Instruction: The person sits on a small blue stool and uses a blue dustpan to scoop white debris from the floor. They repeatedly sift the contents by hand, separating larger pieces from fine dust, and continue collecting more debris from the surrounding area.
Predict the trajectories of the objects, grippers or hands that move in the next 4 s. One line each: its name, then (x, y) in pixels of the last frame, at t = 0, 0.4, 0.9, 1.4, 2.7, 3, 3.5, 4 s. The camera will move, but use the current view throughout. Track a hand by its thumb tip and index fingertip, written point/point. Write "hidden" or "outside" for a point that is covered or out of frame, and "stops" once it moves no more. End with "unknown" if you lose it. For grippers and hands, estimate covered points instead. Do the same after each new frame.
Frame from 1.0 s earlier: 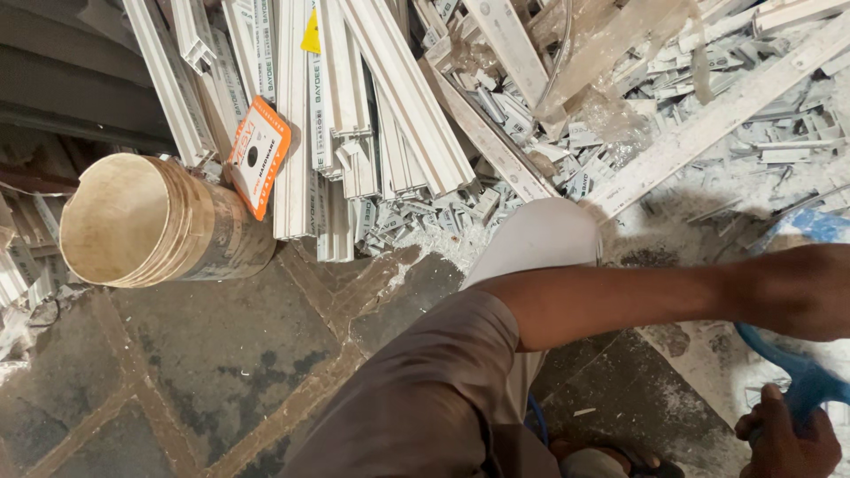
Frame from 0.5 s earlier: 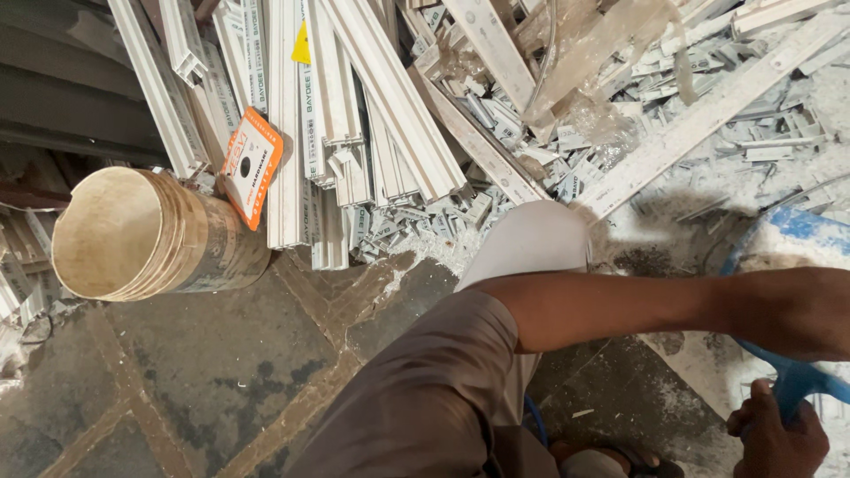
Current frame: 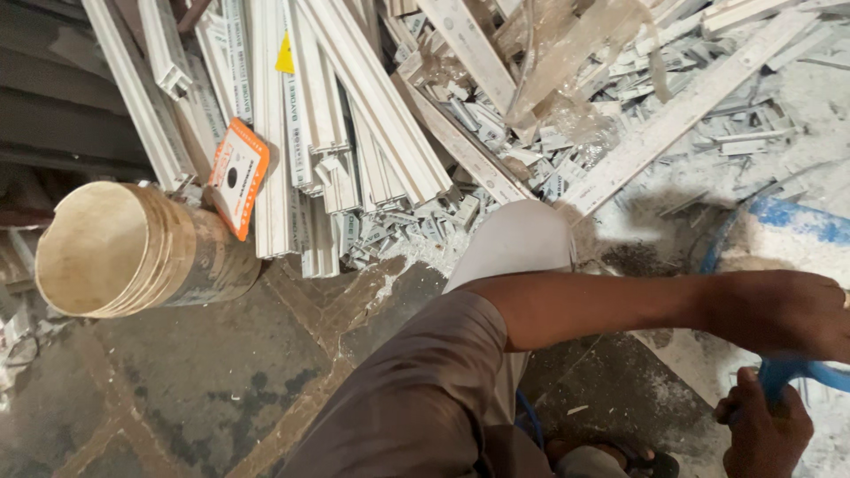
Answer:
blue plastic dustpan: (789, 276) (802, 281) (753, 296) (710, 289) (740, 295) (756, 294) outside outside
left hand: outside outside (828, 247)/outside (776, 207)/(787, 198) (804, 235)/(824, 230) (788, 225)/(802, 218) (795, 174)/(793, 169) (817, 176)/(822, 159)
right hand: (742, 372)/(741, 384) (744, 374)/(744, 384) (701, 383)/(699, 396) (675, 385)/(678, 395) (696, 387)/(696, 393) (705, 383)/(703, 391) (775, 387)/(781, 405) (816, 416)/(810, 424)

